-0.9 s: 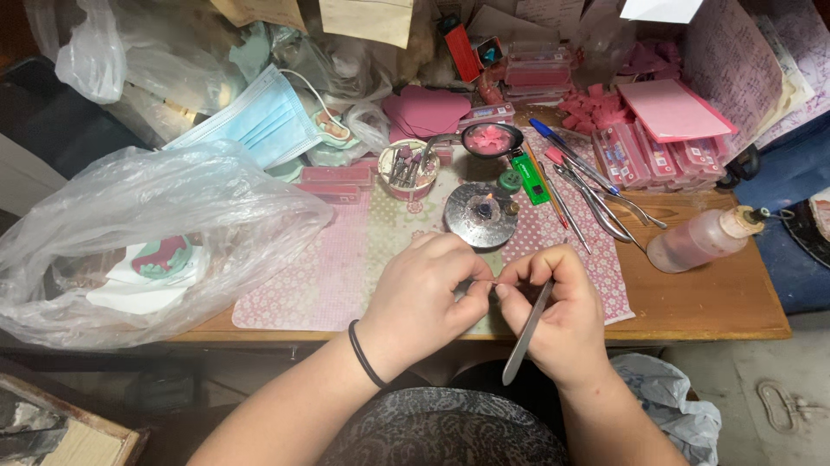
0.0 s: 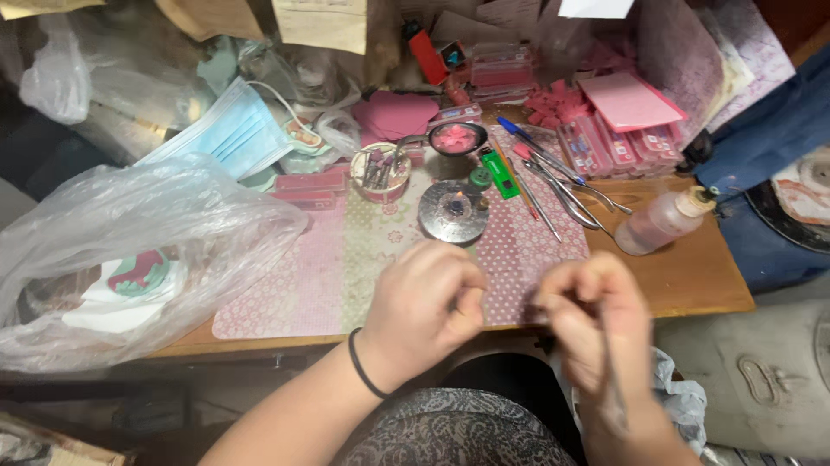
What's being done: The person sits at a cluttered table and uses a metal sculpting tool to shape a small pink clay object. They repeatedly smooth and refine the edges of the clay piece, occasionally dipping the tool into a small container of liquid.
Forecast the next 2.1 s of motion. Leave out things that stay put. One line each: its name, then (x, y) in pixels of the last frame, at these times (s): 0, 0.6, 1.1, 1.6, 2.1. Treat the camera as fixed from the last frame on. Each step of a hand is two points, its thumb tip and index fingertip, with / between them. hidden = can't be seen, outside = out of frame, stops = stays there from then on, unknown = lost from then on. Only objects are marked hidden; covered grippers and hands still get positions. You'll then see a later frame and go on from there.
metal sculpting tool: (610, 366) (801, 390) (515, 339) (504, 230) (498, 245)
green dental model with pink wax: hidden (481, 279) (461, 272) (436, 269) (436, 269)
left hand: (470, 288)/(477, 286) (468, 277)/(478, 282) (460, 290)/(453, 298) (409, 222)/(406, 229) (439, 208)/(431, 208)
right hand: (545, 302)/(586, 301) (775, 358)/(820, 384) (475, 301)/(518, 316) (477, 202)/(511, 210) (470, 211)/(503, 221)

